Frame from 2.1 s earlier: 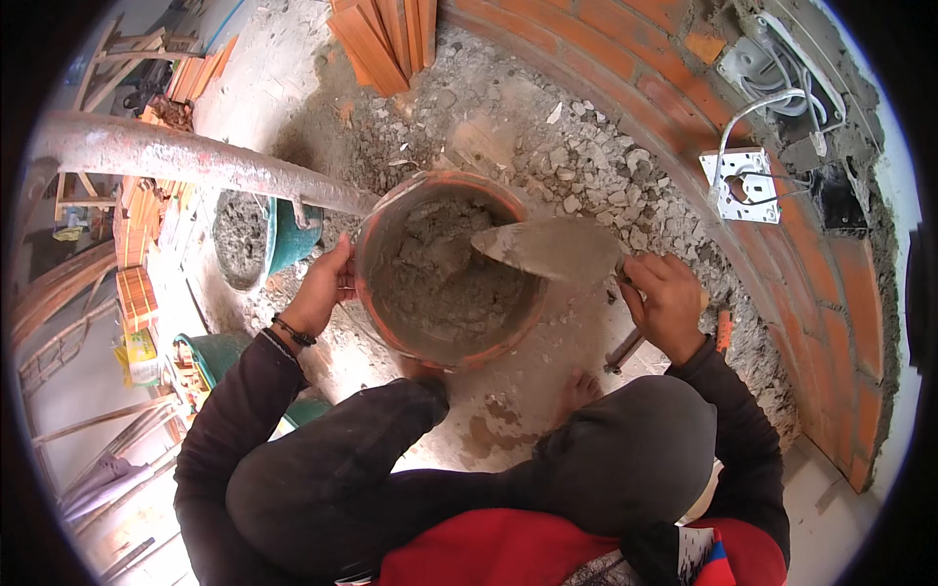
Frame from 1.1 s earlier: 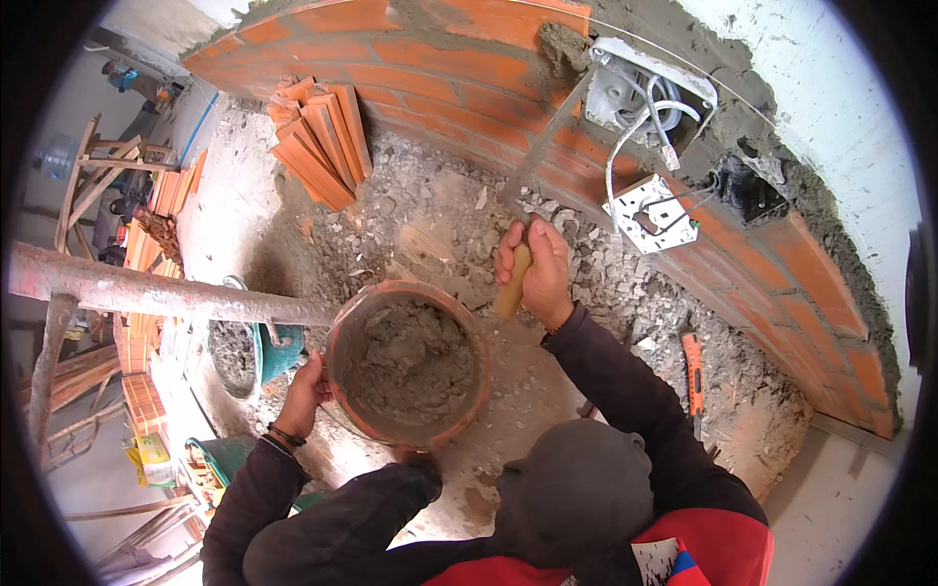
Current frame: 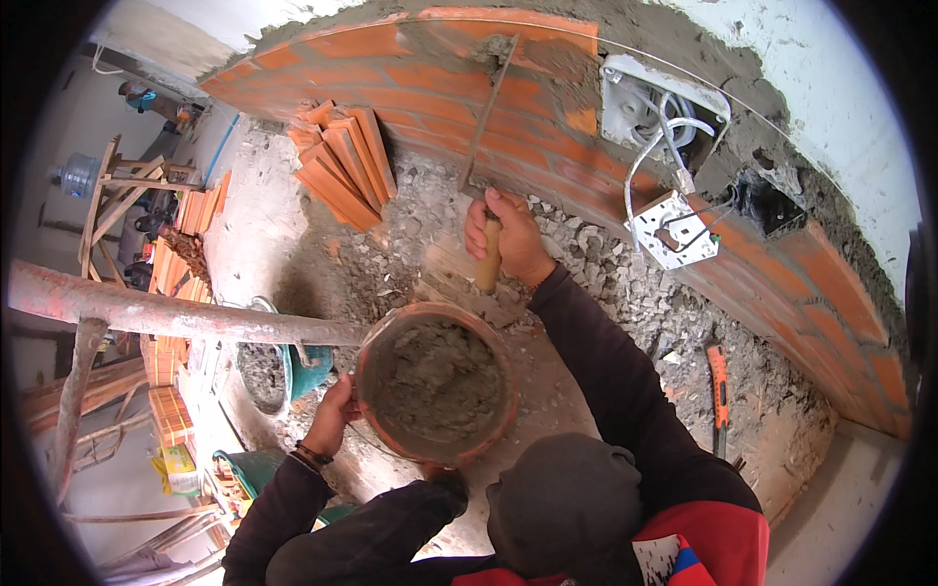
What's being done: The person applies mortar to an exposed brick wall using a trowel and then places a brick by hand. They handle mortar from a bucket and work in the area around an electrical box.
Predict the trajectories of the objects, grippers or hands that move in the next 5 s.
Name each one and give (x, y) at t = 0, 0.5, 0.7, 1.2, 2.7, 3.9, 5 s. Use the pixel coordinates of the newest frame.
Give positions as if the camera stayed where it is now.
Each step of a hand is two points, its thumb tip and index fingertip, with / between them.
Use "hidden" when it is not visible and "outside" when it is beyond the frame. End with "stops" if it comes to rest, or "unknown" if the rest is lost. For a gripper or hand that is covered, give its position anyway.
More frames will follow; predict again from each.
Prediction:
steel trowel with wooden handle: (479, 135) (460, 354) (471, 348) (568, 138) (567, 345) (530, 226) (584, 139)
left hand: (341, 375)/(367, 379) (340, 372)/(369, 379) (337, 369)/(365, 375) (303, 394)/(300, 380) (188, 437)/(209, 392) (204, 432)/(224, 391) (241, 386)/(257, 354)
right hand: (490, 187)/(483, 223) (530, 365)/(550, 376) (544, 370)/(557, 368) (528, 215)/(538, 212) (660, 371)/(650, 349) (551, 317)/(561, 303) (566, 220)/(549, 222)

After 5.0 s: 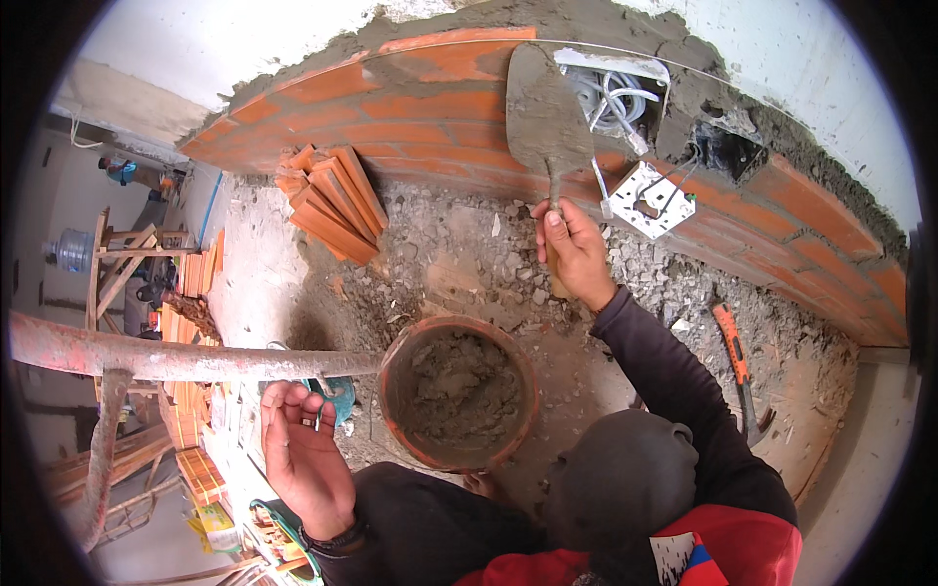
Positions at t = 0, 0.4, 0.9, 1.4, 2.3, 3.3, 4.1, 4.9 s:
steel trowel with wooden handle: (550, 135) (545, 146) (552, 157) (555, 191) (563, 199) (576, 187) (554, 171) (572, 187)
left hand: (269, 415)/(281, 384) (269, 419)/(279, 386) (267, 427)/(277, 389) (260, 442)/(268, 398) (258, 462)/(265, 410) (259, 440)/(273, 399) unknown
right hand: (548, 213)/(534, 219) (550, 226)/(544, 242) (541, 243)/(531, 266) (563, 256)/(543, 271) (595, 284)/(591, 312) (575, 256)/(570, 273) (555, 237)/(559, 264) (576, 243)/(576, 266)

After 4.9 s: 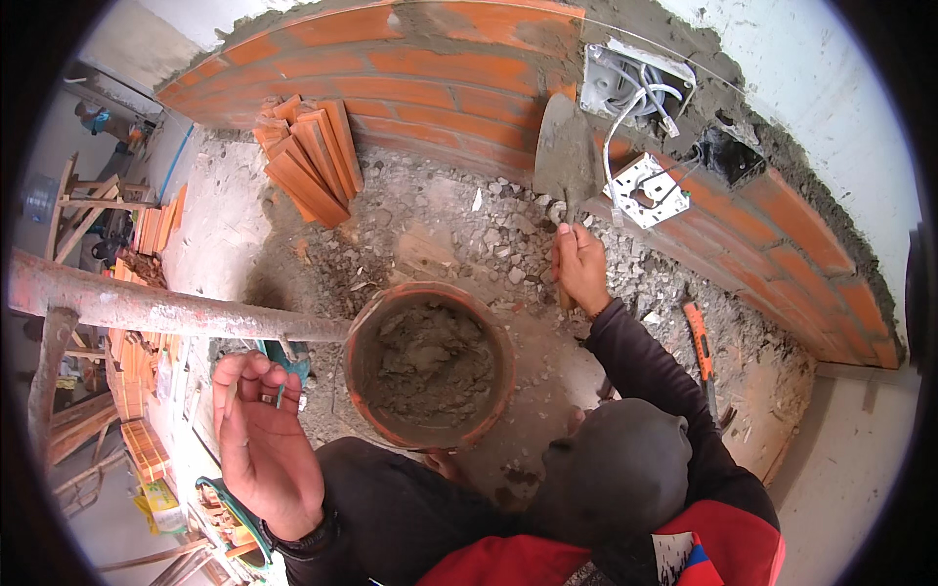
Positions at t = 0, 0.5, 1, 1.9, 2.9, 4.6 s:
steel trowel with wooden handle: (566, 170) (554, 132) (531, 143) (570, 111) (471, 135) (438, 90)
left hand: (224, 408)/(239, 352) (229, 399)/(243, 347) (229, 404)/(241, 351) (226, 414)/(239, 360) (237, 396)/(248, 345) (254, 385)/(267, 337)
right hand: (563, 224)/(559, 248) (550, 194)/(548, 221) (540, 198)/(543, 225) (563, 176)/(556, 206) (482, 187)/(502, 203) (451, 146)/(471, 161)

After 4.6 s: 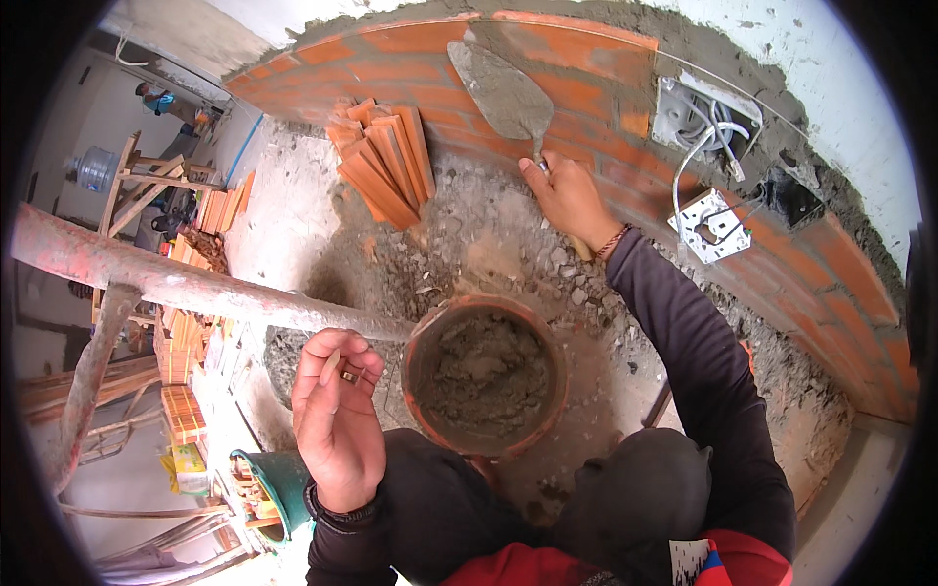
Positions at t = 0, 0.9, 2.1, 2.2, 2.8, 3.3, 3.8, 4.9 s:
steel trowel with wooden handle: (516, 108) (511, 92) (596, 134) (597, 138) (583, 214) (559, 360) (661, 377) (624, 395)
left hand: (320, 378)/(337, 334) (312, 386)/(329, 344) (309, 377)/(329, 334) (306, 379)/(327, 333) (297, 384)/(318, 341) (263, 407)/(295, 343) (246, 423)/(275, 359) (306, 401)/(326, 351)
right hand: (527, 166)/(546, 181) (523, 149)/(539, 162) (593, 199)/(593, 215) (597, 202)/(597, 218) (603, 283)/(607, 295) (611, 382)/(607, 363) (707, 396)/(697, 381) (669, 413)/(688, 430)

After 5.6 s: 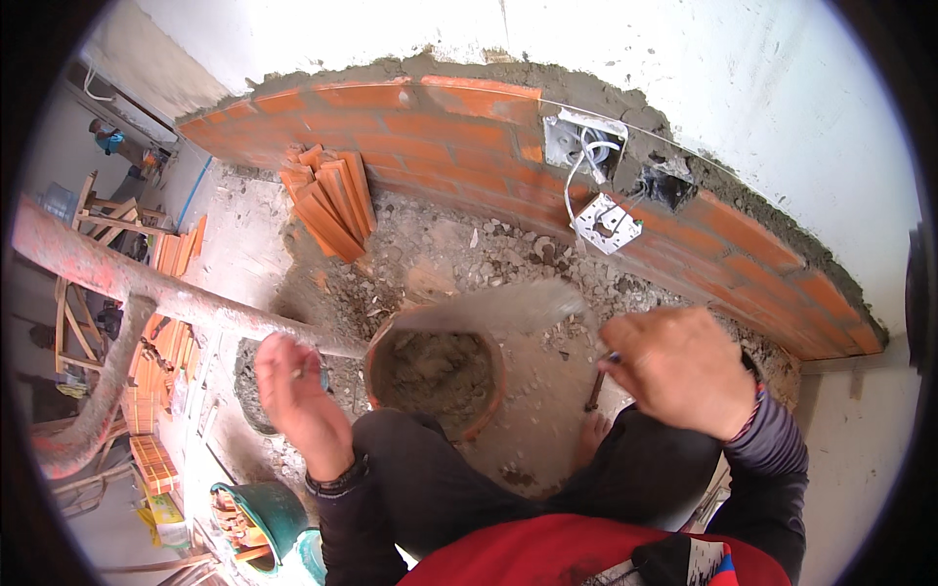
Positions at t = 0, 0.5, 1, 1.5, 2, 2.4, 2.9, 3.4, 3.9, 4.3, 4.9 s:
steel trowel with wooden handle: (516, 311) (402, 309) (404, 300) (407, 276) (401, 281) (423, 257) (438, 284) (424, 303) (433, 301) stops
left hand: (274, 363)/(274, 341) (92, 527)/(62, 466) unknown
right hand: (617, 366)/(627, 346) (481, 358)/(498, 347) (442, 352)/(449, 359) (444, 316)/(443, 318) (447, 313)/(440, 316) (461, 291)/(456, 295) (464, 324)/(470, 326) (442, 341)/(452, 340) (439, 339)/(451, 337) (443, 336)/(452, 332) (442, 341)/(455, 339)

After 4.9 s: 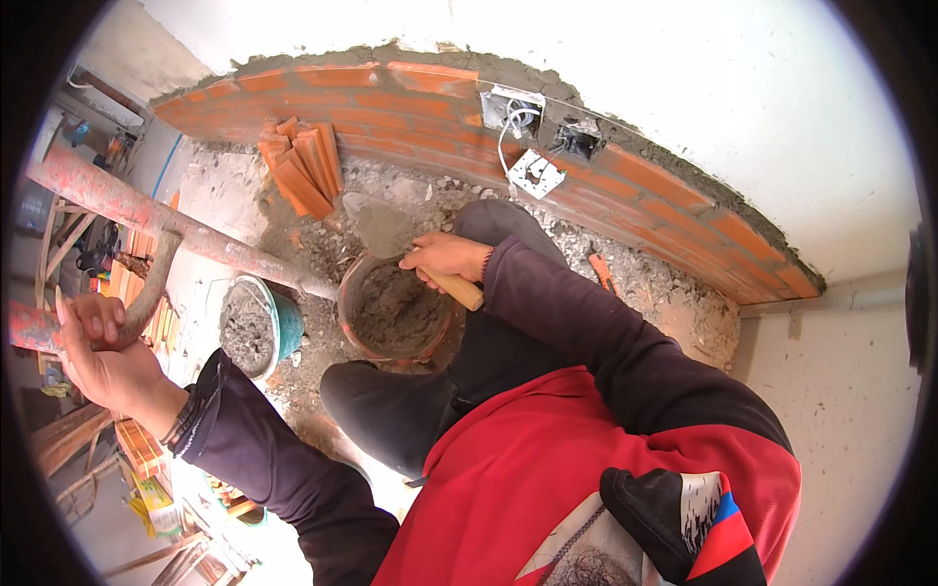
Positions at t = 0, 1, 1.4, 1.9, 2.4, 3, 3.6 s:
left hand: (64, 310)/(87, 330) (64, 306)/(86, 326) (63, 306)/(86, 324) (63, 302)/(86, 322) (64, 301)/(88, 321) (67, 300)/(88, 318) (69, 308)/(81, 273)

